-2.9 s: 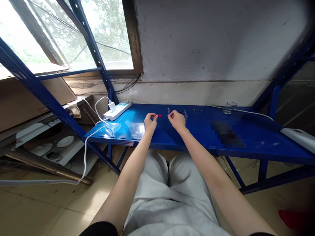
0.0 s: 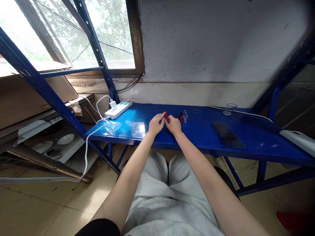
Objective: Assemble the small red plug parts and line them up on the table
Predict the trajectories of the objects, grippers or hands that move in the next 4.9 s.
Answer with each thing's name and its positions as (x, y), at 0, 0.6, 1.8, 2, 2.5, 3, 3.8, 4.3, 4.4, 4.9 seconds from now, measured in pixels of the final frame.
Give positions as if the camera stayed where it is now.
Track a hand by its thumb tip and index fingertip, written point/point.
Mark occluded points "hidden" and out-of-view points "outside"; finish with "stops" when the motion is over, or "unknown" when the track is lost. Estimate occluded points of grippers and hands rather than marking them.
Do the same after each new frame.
red plug sleeve: (166, 115) (162, 115) (152, 114) stops
clear plug insert: (166, 119) (165, 119) hidden hidden hidden hidden (151, 119) stops
left hand: (164, 118)/(166, 112) (164, 118)/(164, 118) (153, 118)/(151, 119) (152, 119)/(151, 120) (152, 119)/(150, 120) (153, 118)/(149, 116) (181, 123)/(184, 116) (178, 121)/(179, 121) (177, 121)/(178, 120) (176, 120)/(176, 119)
right hand: (166, 119)/(167, 121) (165, 120)/(165, 122) (166, 119)/(165, 121) (166, 119)/(165, 121) (166, 118)/(165, 118) (195, 109)/(195, 108) (187, 123)/(188, 123) stops

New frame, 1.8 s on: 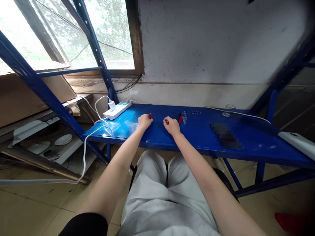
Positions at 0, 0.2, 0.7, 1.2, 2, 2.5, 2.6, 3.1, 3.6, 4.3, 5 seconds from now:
left hand: (151, 119)/(150, 120) (151, 120)/(150, 120) (151, 120)/(149, 121) (152, 119)/(148, 117) (180, 125)/(183, 117) (177, 122)/(178, 122) (176, 122)/(177, 121) (175, 121)/(175, 120) (173, 120)/(174, 119) (174, 119)/(175, 118) (176, 121)/(177, 120)
right hand: (165, 120)/(164, 122) (165, 120)/(164, 122) (165, 120)/(164, 119) (194, 111)/(194, 109) (186, 124)/(187, 124) (184, 123)/(186, 124) (184, 123)/(186, 124) (185, 123)/(185, 125) (183, 124)/(183, 126) stops

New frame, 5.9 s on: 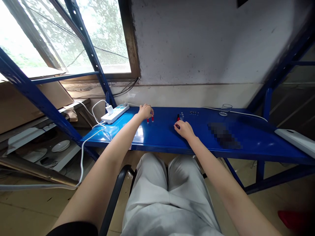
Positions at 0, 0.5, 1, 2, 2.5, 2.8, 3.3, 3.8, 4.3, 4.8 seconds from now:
red plug sleeve: (178, 119) (178, 119) (178, 119) (178, 119) (178, 119) (178, 119) (177, 120) (175, 122) (170, 120) (170, 121)
left hand: (152, 116)/(153, 116) (149, 117)/(150, 117) (150, 118)/(151, 117) (150, 118)/(151, 117) (154, 113)/(154, 111) (167, 114)/(170, 112) (177, 123)/(180, 115) (174, 121)/(174, 122) (167, 121)/(168, 121) (169, 122)/(168, 121)
right hand: (175, 125)/(175, 127) (175, 125)/(175, 127) (176, 125)/(176, 127) (176, 125)/(175, 127) (179, 122)/(178, 124) (189, 120)/(188, 122) (186, 123)/(186, 124) (182, 123)/(184, 123) stops

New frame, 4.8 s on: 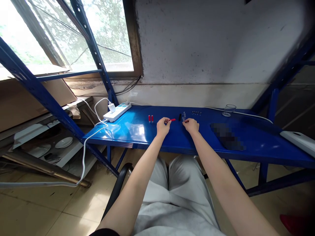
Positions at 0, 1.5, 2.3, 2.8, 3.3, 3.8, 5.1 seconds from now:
red plug sleeve: (172, 120) (175, 119) (177, 123) (177, 122) (161, 116) (155, 118) (155, 119)
clear plug insert: (184, 121) (178, 123) (180, 124) (179, 124) (162, 120) (156, 122) (155, 122)
left hand: (171, 121)/(170, 121) (173, 123)/(175, 116) (176, 123)/(177, 122) (176, 122)/(178, 122) (160, 114)/(162, 114) (154, 116)/(155, 117) (156, 116)/(156, 115)
right hand: (184, 122)/(184, 123) (180, 124)/(180, 126) stops

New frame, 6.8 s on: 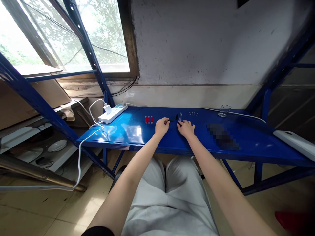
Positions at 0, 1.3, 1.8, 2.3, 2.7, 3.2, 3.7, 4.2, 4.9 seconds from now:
black plug sleeve: (170, 121) (165, 122) (166, 123) (168, 121) (170, 121) (171, 122) (171, 122) (164, 116) (155, 119)
clear plug insert: (180, 122) (173, 121) (173, 121) (172, 120) (172, 121) (173, 122) (173, 123) (165, 120) (156, 122)
left hand: (169, 121)/(170, 120) (164, 121)/(164, 120) (164, 122)/(165, 120) (167, 121)/(168, 117) (168, 121)/(168, 119) (170, 122)/(169, 121) (170, 123)/(170, 121) (165, 114)/(164, 114) (154, 116)/(156, 117)
right hand: (178, 123)/(178, 121) (176, 122)/(176, 123) (178, 121)/(177, 122) (175, 122)/(174, 120) (175, 124)/(172, 120) (175, 125)/(172, 120) (175, 125)/(172, 120) (174, 123)/(172, 116) (175, 124)/(172, 119)

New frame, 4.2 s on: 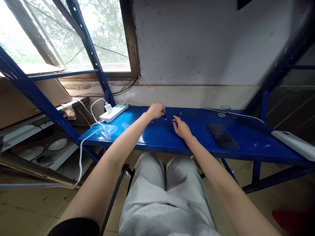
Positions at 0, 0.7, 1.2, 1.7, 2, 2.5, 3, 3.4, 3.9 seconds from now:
black plug sleeve: (164, 115) (156, 119) stops
black plug sleeve: (177, 116) (177, 116) (177, 116) (177, 116) (177, 116) (177, 116) (173, 117) (171, 118) (167, 119)
clear plug insert: (165, 119) (156, 122) (155, 122) (155, 122) (155, 121) (155, 122) (155, 122) (155, 122) hidden
left hand: (165, 113)/(164, 114) (154, 116)/(156, 117) (153, 116)/(155, 116) (153, 116)/(155, 116) (154, 117)/(155, 116) (170, 117)/(173, 113) (176, 120)/(178, 111) (175, 119)/(176, 117) (167, 121)/(167, 121)
right hand: (174, 123)/(172, 116) (175, 124)/(172, 119) (175, 123)/(172, 119) (175, 123)/(172, 120) (175, 123)/(172, 120) (188, 120)/(185, 119) (186, 121)/(184, 120) (183, 123)/(181, 121) (176, 122)/(178, 119)

